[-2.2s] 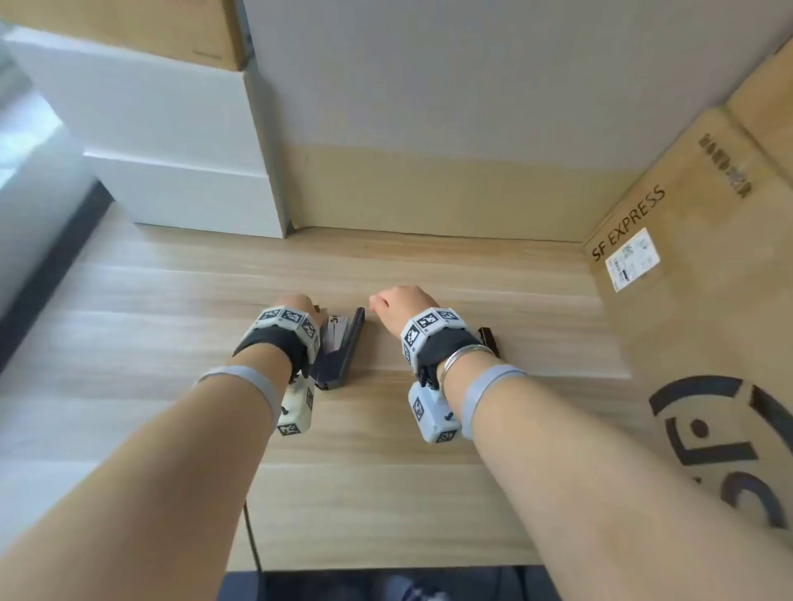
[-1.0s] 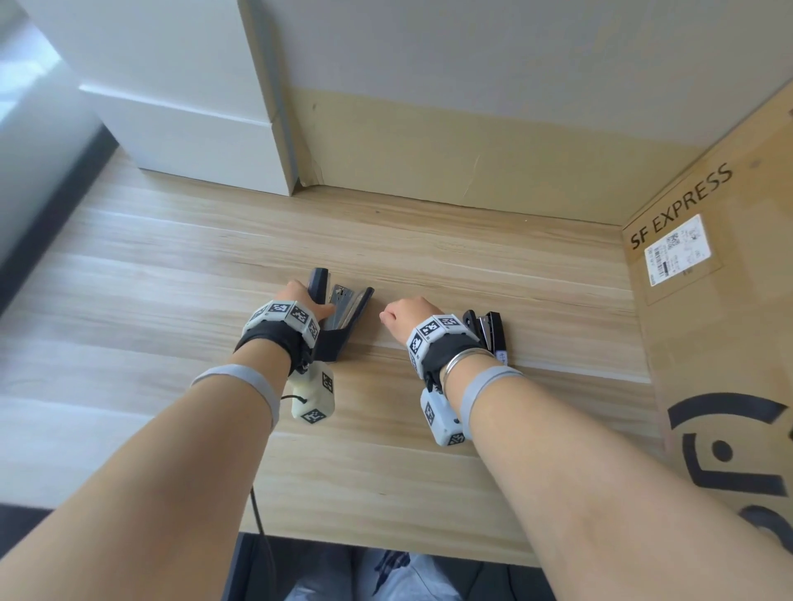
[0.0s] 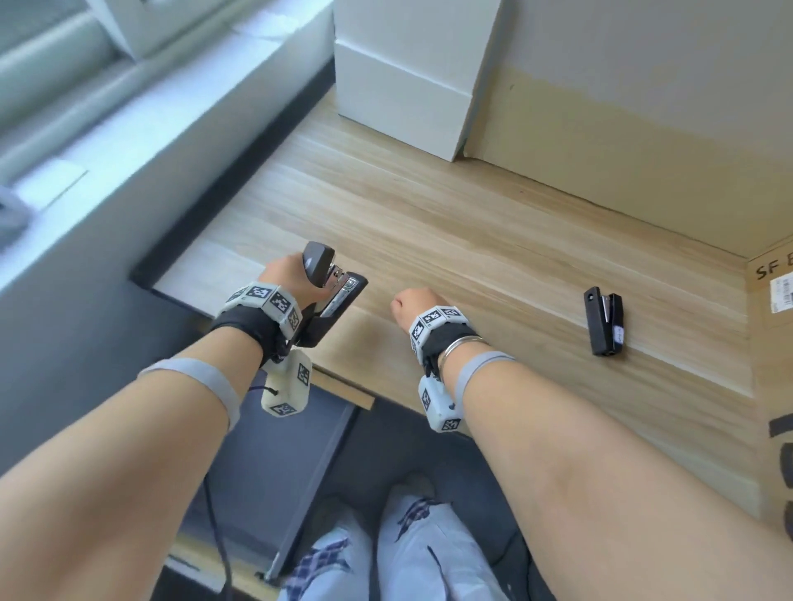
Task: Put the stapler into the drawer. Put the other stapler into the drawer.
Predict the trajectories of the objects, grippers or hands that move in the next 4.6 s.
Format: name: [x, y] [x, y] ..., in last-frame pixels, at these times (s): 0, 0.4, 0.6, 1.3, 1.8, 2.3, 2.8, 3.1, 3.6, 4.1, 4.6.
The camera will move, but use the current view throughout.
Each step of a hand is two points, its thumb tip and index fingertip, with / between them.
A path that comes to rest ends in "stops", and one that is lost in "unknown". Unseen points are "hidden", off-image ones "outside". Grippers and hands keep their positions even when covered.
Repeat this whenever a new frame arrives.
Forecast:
large dark gray stapler: [327, 292] [231, 360] [219, 395] [239, 402] [245, 404] [242, 399] hidden hidden hidden hidden hidden
small black stapler: [605, 322] [605, 322] [605, 322] [605, 322] [605, 322] [605, 322] [605, 322] [605, 322] [597, 309] [588, 316] [486, 303]
left hand: [335, 287]/[313, 280] [223, 368]/[216, 349] [210, 406]/[203, 387] [236, 414]/[224, 405] [242, 419]/[230, 408] [234, 395]/[228, 396] [303, 335]/[295, 346] [384, 308]/[379, 310] [458, 285]/[453, 287] [455, 284]/[451, 286] [392, 301]/[392, 303]
right hand: [403, 300]/[404, 314] [356, 318]/[354, 319] [355, 319]/[351, 305] [344, 316]/[343, 285] [343, 316]/[344, 287] [343, 317]/[342, 286] [375, 322]/[372, 307] [475, 311]/[470, 295] [604, 319]/[614, 305] [580, 329]/[613, 319] [473, 318]/[508, 304]

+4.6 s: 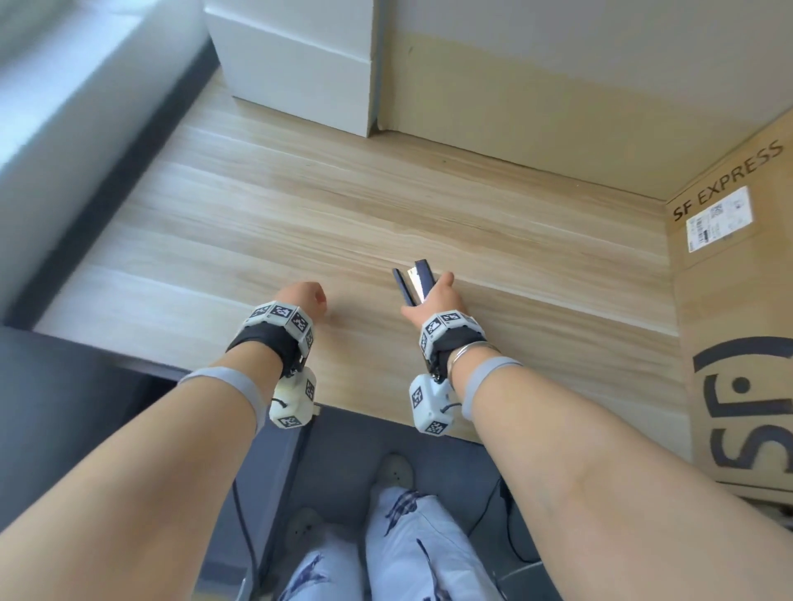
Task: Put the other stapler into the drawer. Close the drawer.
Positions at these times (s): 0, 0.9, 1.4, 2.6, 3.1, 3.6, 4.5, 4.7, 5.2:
small black stapler: [418, 288] [208, 443] [233, 452] [225, 458] [225, 458] [225, 458] hidden hidden hidden
gray drawer with wooden front: [252, 496] [252, 496] [252, 496] [252, 496] [252, 496] [219, 472] [247, 405] [246, 392] [240, 379]
left hand: [317, 302]/[320, 303] [116, 447]/[138, 441] [153, 445]/[158, 448] [121, 495]/[134, 493] outside outside [198, 434]/[188, 474] [213, 400]/[204, 433] [236, 381]/[229, 397]
right hand: [404, 306]/[439, 285] [208, 467]/[225, 428] [222, 462]/[250, 442] [215, 413]/[211, 415] [287, 339]/[284, 329] [299, 336]/[293, 307] [297, 339]/[293, 310] stops

